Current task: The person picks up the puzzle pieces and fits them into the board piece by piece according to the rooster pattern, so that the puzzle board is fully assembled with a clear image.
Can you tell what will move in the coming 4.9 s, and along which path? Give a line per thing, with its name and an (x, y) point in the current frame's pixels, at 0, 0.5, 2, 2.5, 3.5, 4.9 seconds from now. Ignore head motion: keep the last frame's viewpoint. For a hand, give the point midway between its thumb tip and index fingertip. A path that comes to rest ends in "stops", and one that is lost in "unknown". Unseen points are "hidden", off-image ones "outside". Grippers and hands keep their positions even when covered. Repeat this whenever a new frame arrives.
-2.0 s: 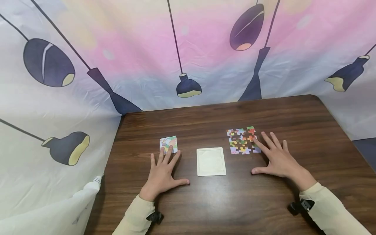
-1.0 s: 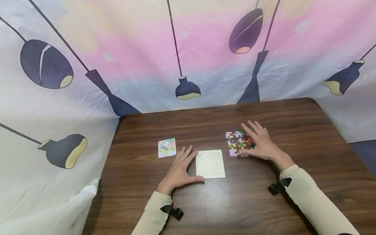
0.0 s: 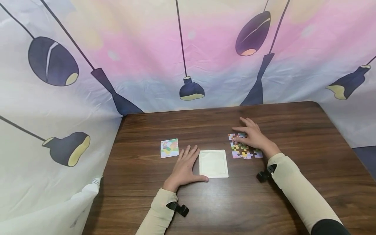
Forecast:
rooster head corner puzzle piece: (232, 137) (231, 137) (212, 157) (211, 157) (206, 157) (206, 157)
right hand: (229, 135) (228, 138) (208, 158) (207, 156) (205, 152) (252, 133)

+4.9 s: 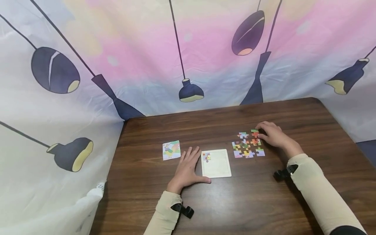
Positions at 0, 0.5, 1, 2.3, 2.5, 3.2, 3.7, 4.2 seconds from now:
green and red corner puzzle piece: (255, 133) (247, 138) (226, 149) (221, 155) stops
right hand: (252, 131) (244, 137) (224, 149) (216, 160) (216, 160) (218, 157) (217, 157) (235, 137)

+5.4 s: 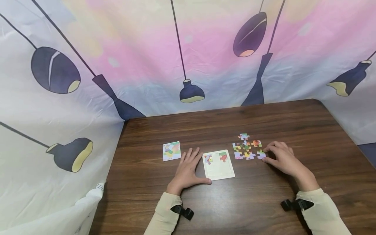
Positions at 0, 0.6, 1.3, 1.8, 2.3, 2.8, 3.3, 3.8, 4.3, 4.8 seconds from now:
lavender and green corner puzzle piece: (261, 155) (237, 166) (227, 170) stops
purple and yellow corner puzzle piece: (239, 155) (239, 155) (239, 155) (239, 155) (239, 155) (239, 155) (238, 156) (236, 156) (229, 158) (215, 170)
right hand: (258, 156) (235, 168) (224, 171) (224, 170) (235, 162) (240, 156) (236, 158) (235, 158) (228, 160) (213, 172)

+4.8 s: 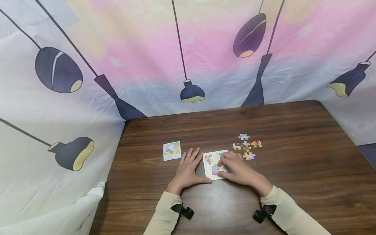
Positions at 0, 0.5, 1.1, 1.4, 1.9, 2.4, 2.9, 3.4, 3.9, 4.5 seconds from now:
yellow and lavender edge puzzle piece: (249, 156) (249, 156) (249, 156) (249, 156) (249, 156) (249, 157) (247, 157) (232, 165) (219, 171) (218, 172)
right hand: (214, 172) (209, 174) (211, 170) (223, 161) (242, 157) (248, 158) (246, 160) (230, 167) (219, 173) (216, 174)

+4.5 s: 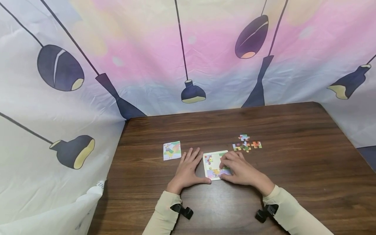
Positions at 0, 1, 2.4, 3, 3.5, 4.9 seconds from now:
orange-red edge puzzle piece: (256, 145) (256, 145) (251, 146) (225, 161) stops
right hand: (216, 174) (214, 174) (251, 148) (225, 164) (220, 164) (219, 166)

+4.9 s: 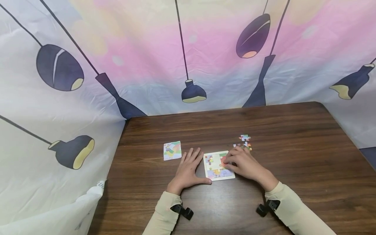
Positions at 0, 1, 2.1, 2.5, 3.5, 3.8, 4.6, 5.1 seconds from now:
light blue edge puzzle piece: (245, 138) (245, 138) (246, 139) (246, 140) (216, 158) stops
right hand: (220, 167) (230, 152) (245, 140) (246, 142) (215, 159) (214, 160) (213, 161) (224, 152)

